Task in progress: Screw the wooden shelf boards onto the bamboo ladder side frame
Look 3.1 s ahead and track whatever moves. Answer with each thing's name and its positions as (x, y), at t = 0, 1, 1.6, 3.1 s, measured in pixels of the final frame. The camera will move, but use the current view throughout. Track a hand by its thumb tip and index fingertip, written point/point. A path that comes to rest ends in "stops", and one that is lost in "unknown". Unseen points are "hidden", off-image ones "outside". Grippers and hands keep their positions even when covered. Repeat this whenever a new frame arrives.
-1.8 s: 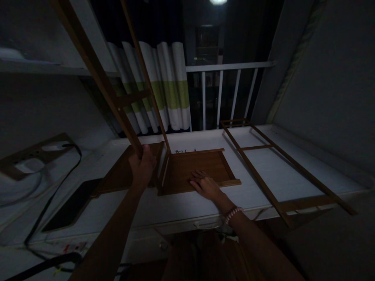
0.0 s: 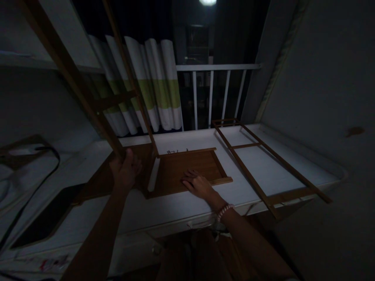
bamboo ladder side frame: hidden (124, 99) (114, 99) (130, 99)
right hand: (184, 183)/(182, 181) (181, 197)/(182, 187) (181, 194)/(183, 187) (184, 192)/(184, 186)

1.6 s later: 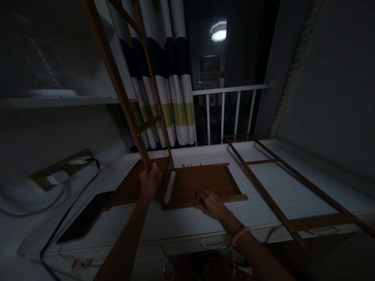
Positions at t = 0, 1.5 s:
bamboo ladder side frame: (149, 123) (159, 123)

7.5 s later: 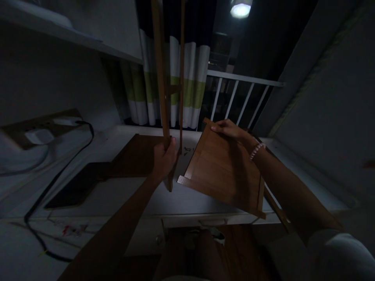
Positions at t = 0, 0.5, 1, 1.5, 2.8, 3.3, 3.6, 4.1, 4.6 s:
bamboo ladder side frame: hidden (159, 74) (156, 76) (165, 87) (178, 97) (182, 97) (182, 97) (184, 97) (186, 97)
wooden shelf board: (226, 168) (213, 174) (213, 174) (212, 174) (211, 179) stops
right hand: (213, 129)/(212, 130) (198, 145)/(199, 146) (198, 145)/(199, 146) (197, 145)/(198, 147) (194, 153)/(196, 156) (194, 155)/(196, 157) (194, 154)/(195, 157) stops

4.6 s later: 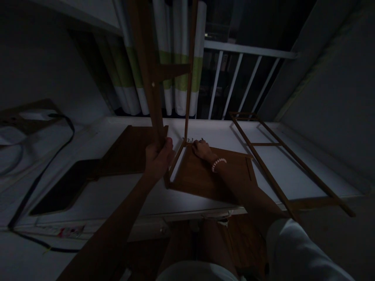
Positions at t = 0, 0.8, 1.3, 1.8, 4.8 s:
bamboo ladder side frame: (174, 70) (169, 67) (167, 67) (164, 68) (179, 67)
wooden shelf board: (211, 172) (216, 176) (222, 185) (226, 179) (227, 168)
right hand: (193, 147)/(195, 145) (213, 214)/(212, 195) (229, 211)/(226, 203) (232, 198)/(218, 188) (215, 189)/(208, 181)

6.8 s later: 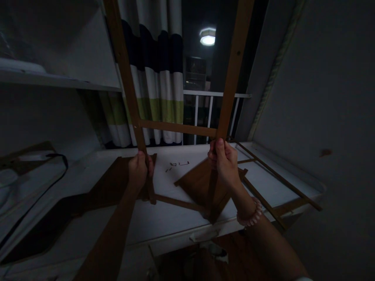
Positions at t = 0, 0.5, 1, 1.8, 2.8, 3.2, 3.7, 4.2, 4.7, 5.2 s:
bamboo ladder side frame: (177, 128) (173, 129) (178, 127) (196, 125) (203, 126) (201, 125) (201, 124) (200, 124) (202, 124) (203, 128)
wooden shelf board: (205, 186) (207, 181) (206, 179) (201, 176) (198, 175) (199, 175) stops
left hand: (140, 151)/(151, 160) (138, 152)/(148, 163) (141, 153)/(150, 163) (161, 150)/(168, 159) (164, 152)/(172, 163) (163, 151)/(173, 162) (164, 151)/(172, 161) (163, 151)/(172, 161) (167, 152)/(173, 160) (166, 167)/(171, 176)
right hand: (221, 137)/(211, 149) (235, 189)/(242, 198) (226, 178)/(226, 176) (222, 178)/(222, 178) (219, 175)/(217, 173) unknown

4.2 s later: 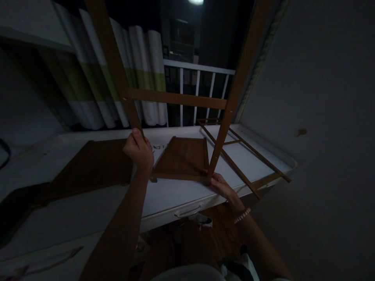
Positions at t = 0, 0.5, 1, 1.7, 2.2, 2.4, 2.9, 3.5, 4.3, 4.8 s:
bamboo ladder side frame: (180, 99) (182, 99) (184, 104) (188, 98) (188, 101) (188, 100) (187, 101) (187, 101) (187, 98) (184, 101)
left hand: (133, 130)/(147, 142) (137, 132)/(147, 142) (139, 149)/(147, 159) (149, 162)/(155, 174) (152, 164)/(155, 175) (155, 164)/(155, 175) unknown
right hand: (209, 178)/(201, 171) (210, 172)/(203, 177) (210, 174)/(204, 178) (211, 172)/(205, 176) (210, 173)/(204, 174) (210, 173)/(205, 174) (211, 173)/(205, 177) (211, 177)/(209, 171) (214, 185)/(206, 176) (215, 175)/(206, 177)

